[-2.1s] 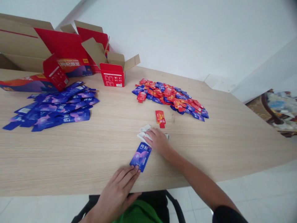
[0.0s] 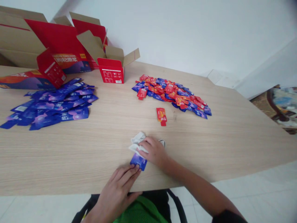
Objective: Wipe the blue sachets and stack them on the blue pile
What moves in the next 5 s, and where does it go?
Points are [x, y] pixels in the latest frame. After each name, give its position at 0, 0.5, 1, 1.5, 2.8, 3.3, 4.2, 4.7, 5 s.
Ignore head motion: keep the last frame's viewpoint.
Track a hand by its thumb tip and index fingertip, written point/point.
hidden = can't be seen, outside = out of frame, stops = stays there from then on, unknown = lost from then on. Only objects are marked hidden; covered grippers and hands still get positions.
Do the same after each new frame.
white cloth: [138, 143] [136, 149] [130, 156] [139, 141] [138, 145] [151, 124] [160, 129] [159, 131] [156, 132]
blue sachet: [139, 161] [139, 161] [139, 161] [139, 161] [139, 161] [139, 161] [139, 160] [55, 90] hidden
left hand: [138, 189]/[141, 171] [138, 189]/[141, 171] [138, 189]/[140, 171] [138, 190]/[141, 171] [139, 190]/[141, 172] [139, 193]/[141, 172] [145, 161]/[140, 144] [79, 99]/[82, 98] [64, 88]/[58, 79]
right hand: [138, 150]/[139, 146] [137, 156]/[136, 151] [133, 163]/[132, 157] [141, 148]/[140, 143] [139, 152]/[138, 146] [150, 127]/[149, 124] [164, 124]/[163, 124] [162, 125]/[162, 125] [159, 127]/[158, 124]

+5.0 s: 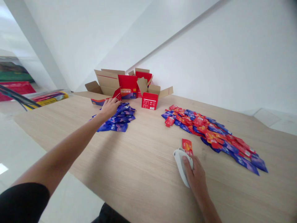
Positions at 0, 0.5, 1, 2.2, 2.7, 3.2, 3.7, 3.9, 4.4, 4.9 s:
white cloth: [181, 164] [178, 167] [165, 196] [163, 185] [171, 199] [183, 202] [180, 171] [177, 166] [153, 164] [150, 166]
blue sachet: hidden hidden hidden hidden [167, 143] [147, 193] [149, 188] [149, 188] [148, 191] [148, 191]
left hand: [123, 108]/[122, 103] [132, 123]/[134, 121] [179, 160]/[176, 161] [188, 133]/[188, 128] [163, 146]/[165, 144] [147, 183]/[155, 186] [140, 219]/[151, 207] outside/[150, 216] outside/[147, 218] outside/[148, 220]
right hand: [185, 159]/[184, 156] [180, 161]/[179, 158] [162, 203]/[163, 195] [164, 204]/[160, 196] [171, 219]/[166, 203] [181, 198]/[179, 193] [179, 165]/[180, 167] [177, 163]/[175, 161] [152, 170]/[153, 165] [149, 174]/[151, 169]

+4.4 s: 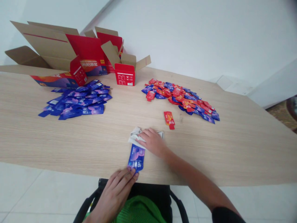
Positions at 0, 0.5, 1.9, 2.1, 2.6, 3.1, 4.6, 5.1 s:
white cloth: [138, 137] [135, 140] [128, 157] [135, 140] [132, 150] [128, 158] [138, 135] [154, 129]
left hand: [129, 186]/[139, 176] [132, 185]/[139, 177] [131, 184]/[138, 177] [132, 184]/[138, 175] [133, 183]/[139, 175] [134, 185]/[138, 176] [136, 184]/[140, 174] [134, 180]/[141, 169]
right hand: [137, 142]/[138, 138] [135, 145]/[136, 142] [130, 165]/[131, 159] [135, 146]/[135, 142] [132, 157]/[133, 151] [129, 167]/[130, 160] [137, 140]/[138, 137] [155, 127]/[154, 124]

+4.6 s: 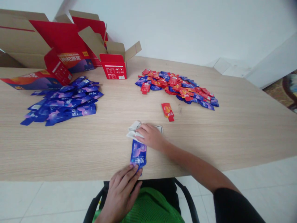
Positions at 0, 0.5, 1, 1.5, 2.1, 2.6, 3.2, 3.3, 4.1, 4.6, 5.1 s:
white cloth: [135, 131] [152, 124] [156, 122] [156, 123] [131, 156] [137, 136] [133, 146] [131, 155] [143, 123] [138, 133] [136, 155]
blue sachet: [139, 153] [138, 154] [143, 164] [144, 154] [140, 158] stops
left hand: [139, 182]/[142, 172] [137, 177]/[143, 166] [130, 173]/[136, 167] [141, 141]/[139, 129] [144, 181]/[147, 171] [140, 178]/[147, 170] stops
right hand: [136, 137]/[136, 133] [153, 122]/[152, 119] [157, 117]/[156, 116] [157, 118]/[156, 116] [136, 162]/[134, 155] [138, 145]/[137, 139] [137, 155]/[135, 148] [135, 163]/[133, 156] [142, 130]/[141, 126] [138, 140]/[138, 135] [138, 165]/[136, 158]

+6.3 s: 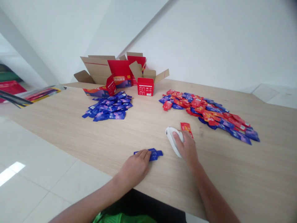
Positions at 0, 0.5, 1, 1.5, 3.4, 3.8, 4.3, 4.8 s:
white cloth: [174, 139] [173, 140] [170, 142] [166, 143] hidden [171, 169] [170, 146] [163, 143]
blue sachet: [150, 154] [137, 134] hidden hidden hidden hidden hidden hidden
blue sachet: hidden hidden hidden hidden [178, 110] [164, 135] [161, 153] [164, 154]
left hand: [147, 162]/[153, 153] [130, 137]/[134, 134] [114, 92]/[115, 89] [124, 106]/[126, 102] [181, 117]/[180, 112] [161, 146]/[165, 140] [160, 165]/[162, 158] [161, 165]/[165, 165]
right hand: [175, 133]/[175, 132] [175, 134]/[174, 133] [171, 136]/[170, 135] [166, 139]/[165, 138] unknown

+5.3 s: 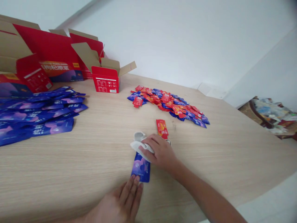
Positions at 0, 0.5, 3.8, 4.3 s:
white cloth: [142, 146] [146, 139] [138, 152] [134, 165]
left hand: outside/[144, 191] [132, 213]/[143, 191] unknown
right hand: [140, 153]/[140, 148] [143, 145]/[143, 141] [137, 160]/[138, 155] [134, 177]/[135, 168]

